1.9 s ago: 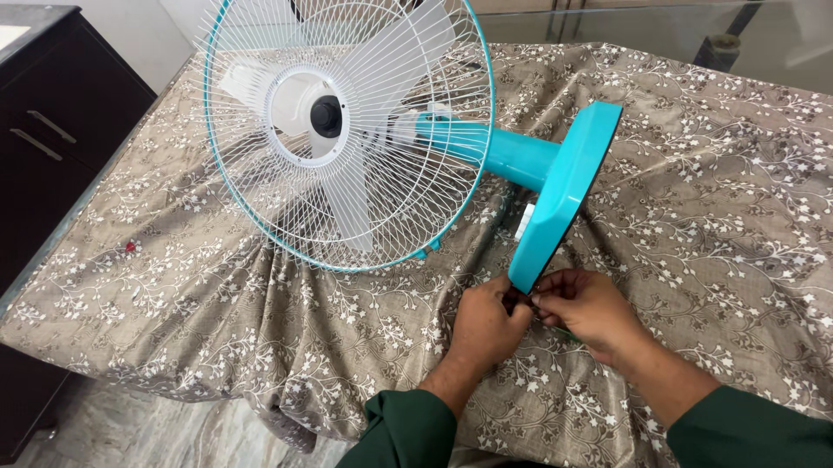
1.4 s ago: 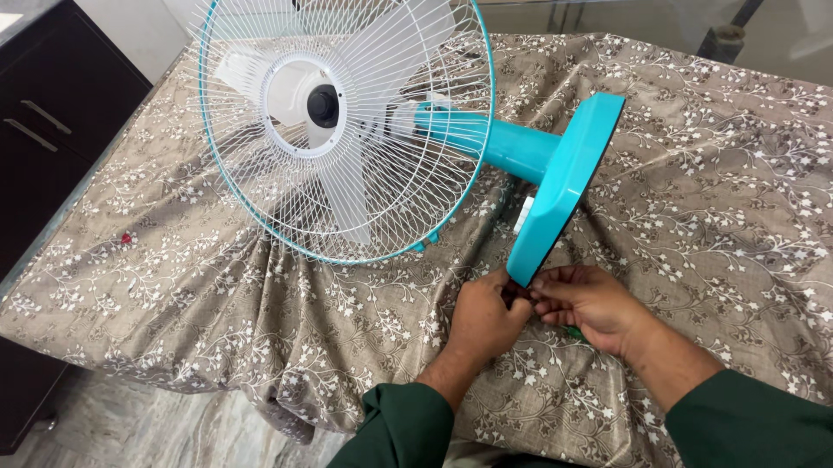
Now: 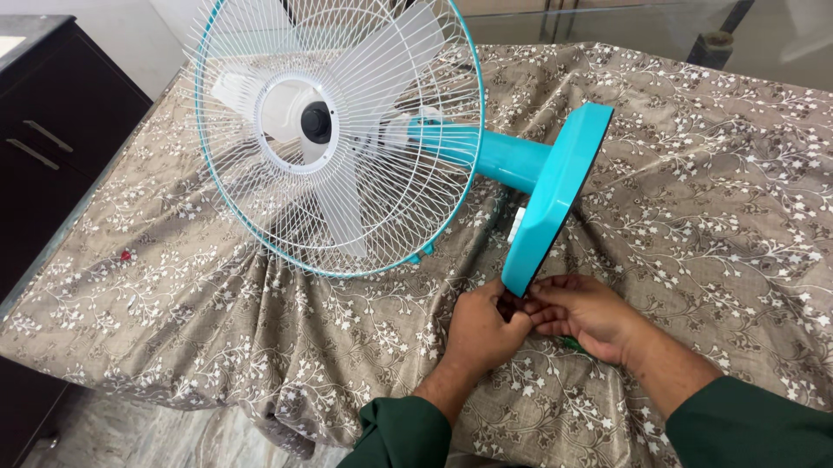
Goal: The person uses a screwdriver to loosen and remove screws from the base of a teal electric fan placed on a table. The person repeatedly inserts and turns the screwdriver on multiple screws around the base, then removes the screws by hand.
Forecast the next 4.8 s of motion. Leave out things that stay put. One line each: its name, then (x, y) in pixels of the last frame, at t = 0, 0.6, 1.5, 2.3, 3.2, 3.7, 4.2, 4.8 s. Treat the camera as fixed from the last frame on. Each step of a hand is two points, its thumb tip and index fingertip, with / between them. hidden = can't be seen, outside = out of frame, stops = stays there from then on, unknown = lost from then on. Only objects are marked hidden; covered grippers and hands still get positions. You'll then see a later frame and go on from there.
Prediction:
teal electric table fan: (407, 131) (411, 131) (431, 134) (431, 134) (418, 129) stops
green-handled screwdriver: (569, 342) (569, 342) (569, 342) (607, 351) (604, 262) (606, 264) (610, 265) (615, 257)
left hand: (521, 312)/(521, 294) (520, 310)/(518, 298) (576, 349)/(581, 329) (615, 358)/(619, 343) (565, 250)/(560, 173) (562, 249)/(560, 175) stops
right hand: (538, 292)/(532, 295) (541, 294)/(539, 296) (738, 318)/(745, 310) (645, 339)/(631, 324) (619, 277)/(606, 260) (620, 277)/(609, 259) (624, 256)/(608, 267) (606, 256)/(623, 254)

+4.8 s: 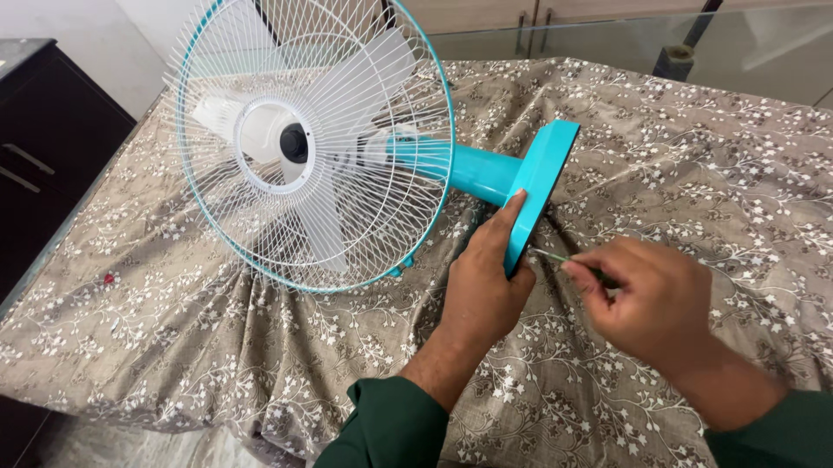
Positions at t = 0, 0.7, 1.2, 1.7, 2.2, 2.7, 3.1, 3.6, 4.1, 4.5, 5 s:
green-handled screwdriver: (582, 266) (583, 275) (584, 271) (594, 281) (587, 267) (584, 272) (585, 280) (585, 279) (588, 280) (579, 272) (584, 274)
left hand: (522, 267)/(518, 190) (545, 284)/(535, 286) (564, 257)/(560, 269) (560, 256)/(560, 275) (525, 272)/(487, 228) (521, 277)/(490, 230) stops
right hand: (566, 269)/(582, 266) (563, 272)/(581, 265) (573, 273)/(587, 265) (623, 262)/(591, 270) (598, 268)/(593, 270) (587, 278)/(584, 271) (570, 285)/(572, 265) (569, 279)/(570, 263) (572, 280)/(577, 263) (574, 277)/(570, 262) (561, 276)/(572, 260)

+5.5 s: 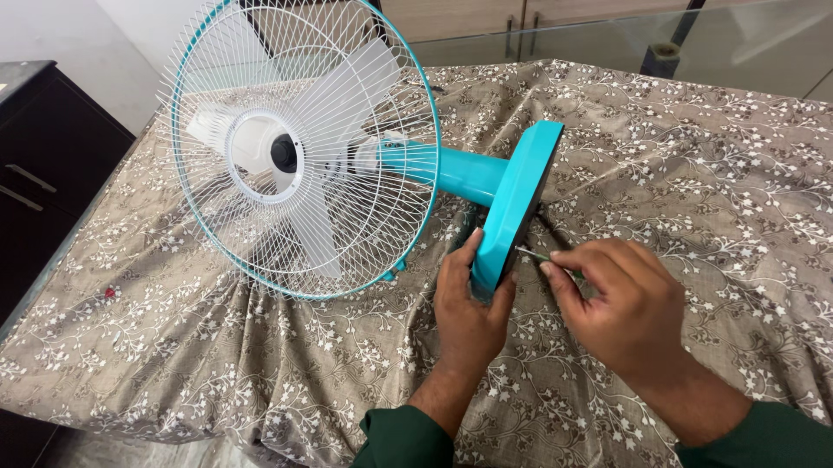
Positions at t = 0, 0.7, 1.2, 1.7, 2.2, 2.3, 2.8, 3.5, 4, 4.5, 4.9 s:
green-handled screwdriver: (569, 268) (568, 271) (577, 285) (554, 318) (557, 337) stops
left hand: (512, 277)/(479, 232) (513, 275)/(479, 232) (503, 287)/(461, 247) (485, 302)/(458, 275) (509, 282)/(501, 215) (507, 284)/(502, 219) (509, 285)/(502, 224) stops
right hand: (547, 268)/(561, 256) (548, 270)/(561, 262) (552, 294)/(562, 281) (541, 326)/(543, 309) (528, 256)/(526, 250) (526, 257)/(524, 256) (521, 266)/(530, 254) (522, 263)/(524, 255) (515, 266)/(527, 257) (527, 259)/(521, 261) (520, 267)/(532, 257)

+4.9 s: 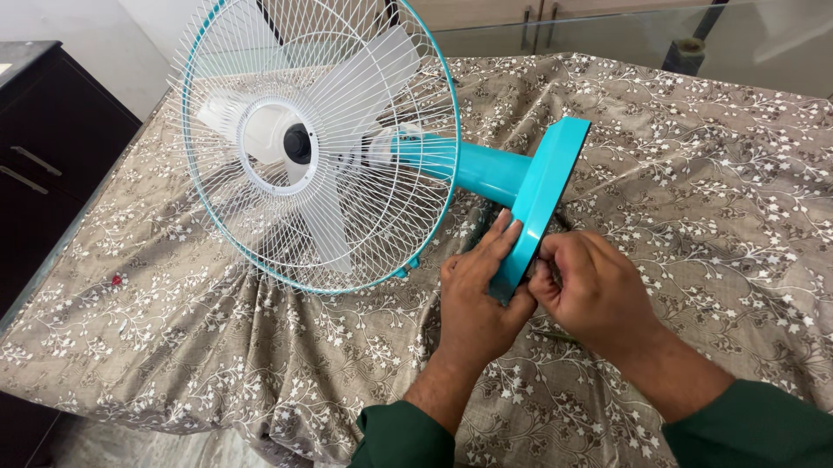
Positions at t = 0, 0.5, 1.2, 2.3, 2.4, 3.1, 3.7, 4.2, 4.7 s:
green-handled screwdriver: (568, 339) (568, 339) (568, 339) (568, 339) (568, 339) (603, 308) (628, 170) (626, 152) (624, 145)
left hand: (525, 288)/(519, 225) (522, 288)/(520, 225) (522, 288)/(520, 224) (524, 285)/(512, 222) (529, 280)/(512, 219) (574, 148)/(558, 111) (591, 156)/(580, 96) (593, 156)/(585, 100) (591, 159)/(588, 103)
right hand: (539, 267)/(552, 257) (545, 258)/(538, 258) (549, 255)/(543, 254) (641, 320)/(642, 304) (633, 325)/(636, 308) (622, 318)/(626, 304) (646, 174)/(629, 171) (638, 157)/(632, 153) (631, 140)/(624, 154)

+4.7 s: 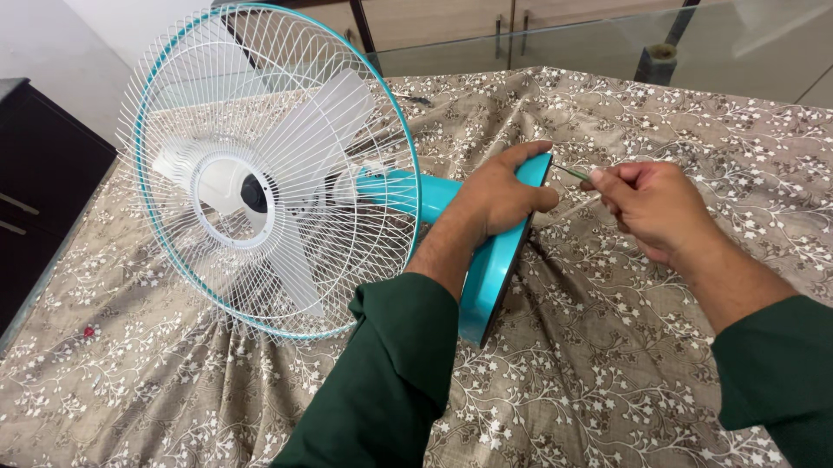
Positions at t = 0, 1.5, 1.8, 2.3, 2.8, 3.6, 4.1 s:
green-handled screwdriver: (590, 179) (586, 175) (591, 180) (592, 178) (609, 220) (633, 286) (633, 286)
right hand: (596, 173)/(592, 187) (581, 180)/(585, 166) (581, 174)/(588, 168) (580, 177)/(588, 167) (606, 267)/(603, 258) (563, 159)/(559, 165) (561, 170)/(563, 166)

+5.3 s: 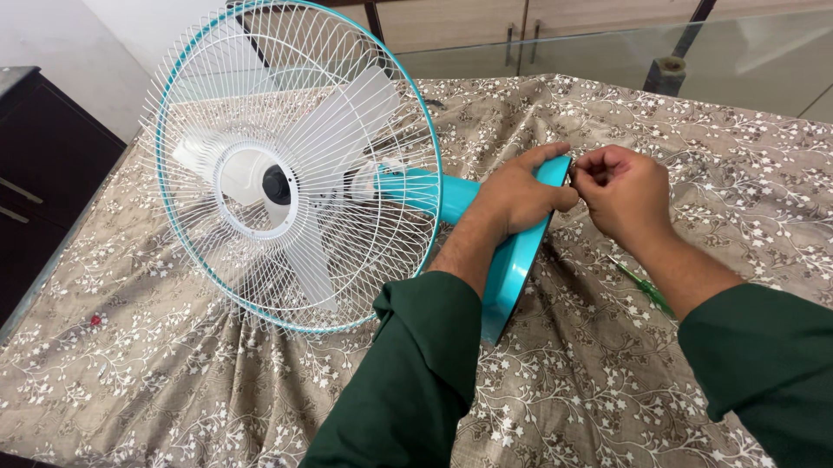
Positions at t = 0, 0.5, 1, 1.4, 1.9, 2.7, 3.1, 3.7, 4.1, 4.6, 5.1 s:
teal electric table fan: (376, 183) (374, 182) (375, 182) (376, 182) (374, 181) (375, 182) (377, 182) (383, 188) (390, 199) (377, 212) (383, 219)
green-handled screwdriver: (647, 287) (647, 287) (647, 287) (647, 287) (647, 287) (647, 287) (647, 287) (656, 295) (678, 311) (676, 324) (688, 305)
left hand: (570, 203)/(565, 144) (567, 203)/(564, 143) (567, 203)/(564, 144) (568, 203)/(565, 145) (568, 202)/(565, 143) (568, 203)/(565, 143) (567, 197)/(564, 142) (566, 187)/(543, 143) (514, 257)/(492, 212) (503, 333)/(470, 275) (499, 344)/(449, 275)
right hand: (577, 172)/(578, 168) (578, 161)/(572, 168) (575, 170)/(576, 165) (581, 164)/(579, 164) (581, 162)/(575, 168) (589, 169)/(590, 170) (634, 265)/(641, 257) (638, 302)/(657, 292) (652, 300)/(673, 295) (654, 307)/(674, 306) (665, 292)/(684, 284)

